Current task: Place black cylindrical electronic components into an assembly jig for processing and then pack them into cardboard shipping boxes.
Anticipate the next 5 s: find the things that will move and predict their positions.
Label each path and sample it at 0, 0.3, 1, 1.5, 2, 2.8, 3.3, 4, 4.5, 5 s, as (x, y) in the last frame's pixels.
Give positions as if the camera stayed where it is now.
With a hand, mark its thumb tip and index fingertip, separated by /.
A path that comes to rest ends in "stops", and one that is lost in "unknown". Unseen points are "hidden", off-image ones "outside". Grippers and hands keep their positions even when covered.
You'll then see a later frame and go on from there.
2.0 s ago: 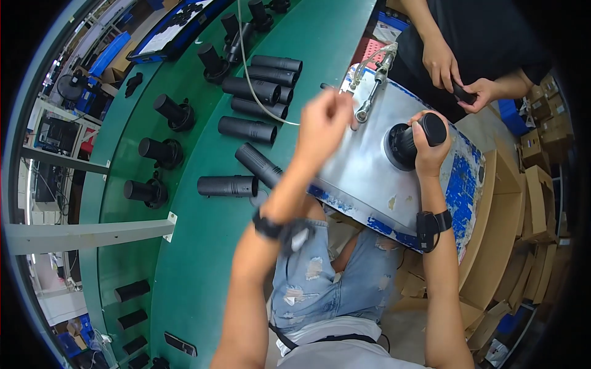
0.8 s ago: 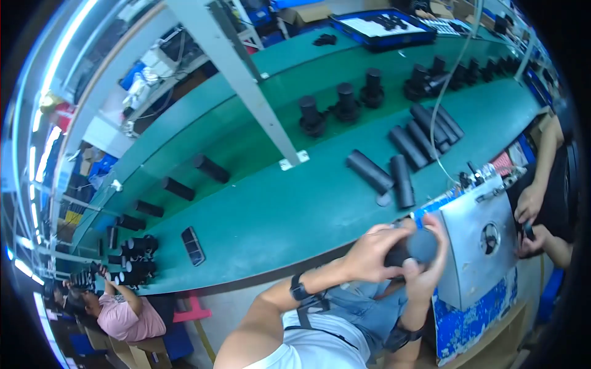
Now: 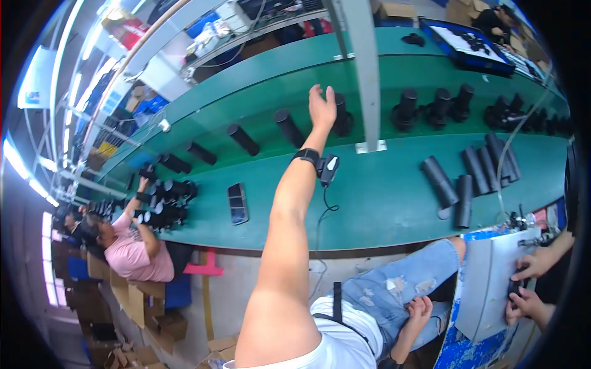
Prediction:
black cylindrical housing: (289, 127) (288, 135) (441, 293) (490, 323) (470, 315) (526, 303) (525, 285) (521, 288) (521, 286) hidden
left hand: (334, 92)/(313, 86) (293, 128)/(284, 113) (450, 281)/(473, 254) (477, 296)/(477, 307) (459, 296)/(466, 296) (452, 305)/(455, 306) (450, 311)/(455, 310) (462, 304)/(466, 302) (520, 205)/(517, 200) (535, 194)/(534, 185)
right hand: (420, 302)/(425, 297) (424, 295)/(426, 291) (454, 292)/(445, 272) (506, 346)/(520, 317) (480, 325)/(492, 312) (532, 304)/(542, 300) (532, 279)/(538, 278) stops

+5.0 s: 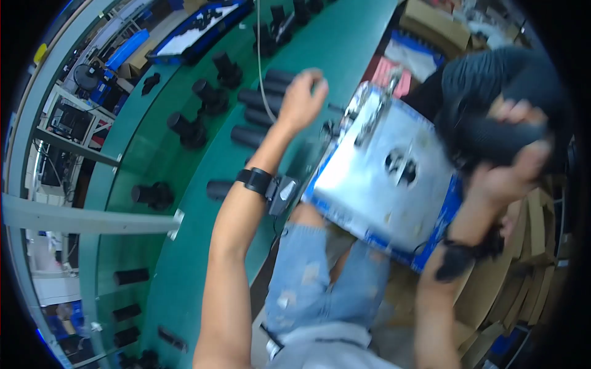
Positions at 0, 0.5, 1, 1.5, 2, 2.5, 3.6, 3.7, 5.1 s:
black cylindrical housing: (494, 134) (203, 248) (141, 231) (149, 213) stops
black cylindrical housing: (131, 276) (131, 276) (131, 276) (151, 255) (279, 277) (386, 232) (317, 255) (318, 255) (317, 247)
left hand: (319, 87)/(314, 78) (223, 259)/(196, 239) (142, 222)/(133, 230) (134, 271)/(127, 269) (222, 281)/(238, 276) (356, 298)/(356, 258) (332, 237)/(340, 235) (329, 239)/(336, 235) outside
right hand: (488, 134)/(479, 109) (296, 278)/(299, 244) (329, 268)/(330, 262) (329, 263)/(330, 261) (302, 280)/(293, 273) (412, 260)/(389, 232) (324, 264)/(333, 251) (328, 261)/(335, 249) (338, 244)/(336, 240)

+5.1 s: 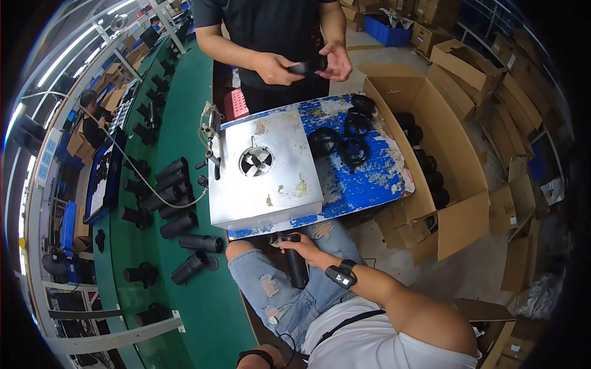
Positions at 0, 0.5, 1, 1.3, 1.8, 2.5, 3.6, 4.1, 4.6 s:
black cylindrical housing: (295, 261) (296, 261) (295, 261) (295, 260) (294, 261) (295, 261) (295, 262) (311, 240) (298, 203)
left hand: outside outside outside outside outside outside outside (278, 285)/(271, 273) (301, 241)/(275, 216)
right hand: (281, 245)/(281, 244) (282, 245)/(281, 243) (282, 245)/(281, 244) (282, 244)/(281, 244) (282, 244)/(282, 243) (282, 244)/(280, 243) (282, 245)/(280, 244) (336, 232)/(323, 206) (327, 191)/(313, 155)

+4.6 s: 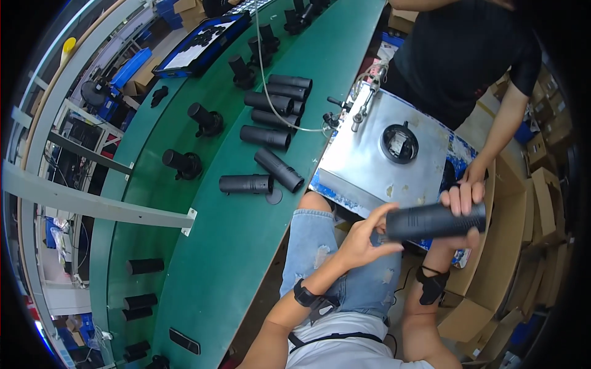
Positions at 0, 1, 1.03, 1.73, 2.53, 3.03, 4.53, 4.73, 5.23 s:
black cylindrical housing: (434, 221) (407, 128) (408, 130) (407, 132) (409, 129) (414, 121) (365, 262) (361, 265) (348, 270)
left hand: (398, 249)/(395, 211) (372, 240)/(373, 230) (373, 240)/(374, 231) (359, 219)/(364, 214) (333, 107)/(335, 106) (326, 105)/(326, 91) (306, 250)/(343, 229) (301, 256)/(338, 232) (316, 263)/(324, 233)
right hand: (472, 237)/(479, 200) (401, 117)/(418, 111) (399, 119)/(418, 113) (406, 125)/(411, 114) (407, 130)/(411, 116) (417, 110)/(419, 98) (402, 327)/(406, 233) (399, 322)/(403, 240) (379, 314)/(377, 233)

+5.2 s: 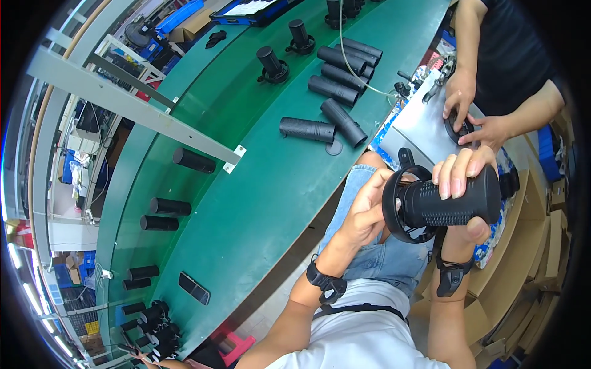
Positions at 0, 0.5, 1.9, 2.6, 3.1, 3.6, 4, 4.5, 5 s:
black cylindrical housing: (445, 201) (460, 204) (448, 186) (246, 90) (256, 72) stops
black cylindrical housing: (194, 161) (194, 161) hidden hidden hidden (283, 125) (482, 167) (504, 127) (470, 117)
left hand: (397, 203)/(404, 178) (409, 200)/(417, 179) (406, 225)/(390, 177) (257, 88)/(233, 86) (212, 102)/(199, 104) (275, 129)/(294, 104) (446, 175)/(443, 138) (441, 182)/(448, 194) (421, 201)/(425, 203)
right hand: (479, 239)/(475, 167) (493, 246)/(487, 172) (492, 202)/(470, 143) (400, 195)/(401, 170) (406, 239)/(410, 226) (415, 215)/(416, 196) (493, 170)/(464, 137) (507, 127)/(512, 113) (464, 110)/(474, 107)

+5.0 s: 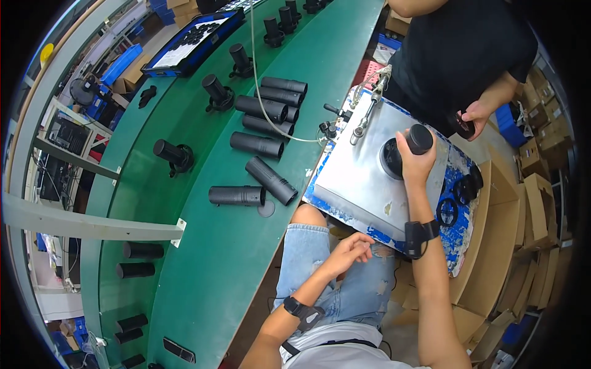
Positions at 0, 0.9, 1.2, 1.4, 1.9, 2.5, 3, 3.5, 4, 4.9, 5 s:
black cylindrical housing: (409, 148) (413, 154) (410, 149) (450, 106) (82, 240) (130, 280) stops
black cylindrical housing: (143, 250) (143, 250) (143, 250) (143, 250) (143, 250) hidden hidden (126, 189) (415, 263) (434, 161) (430, 157)
left hand: (366, 245)/(372, 243) (331, 115)/(330, 112) (333, 107)/(324, 99) (318, 104)/(301, 72) (179, 158)/(160, 167) (134, 174)/(126, 177) (153, 199)/(153, 202) (124, 194)/(108, 176) (388, 266)/(389, 227) (353, 243)/(357, 239) (354, 244)/(358, 240)
right hand: (402, 137)/(414, 130) (408, 140)/(416, 132) (414, 133)/(425, 129) (462, 84)/(451, 63) (347, 250)/(352, 222) (360, 269)/(370, 252) (364, 261)/(368, 251) (340, 261)/(339, 246) (393, 271)/(385, 250) (430, 151)/(438, 136) (425, 149)/(433, 135)

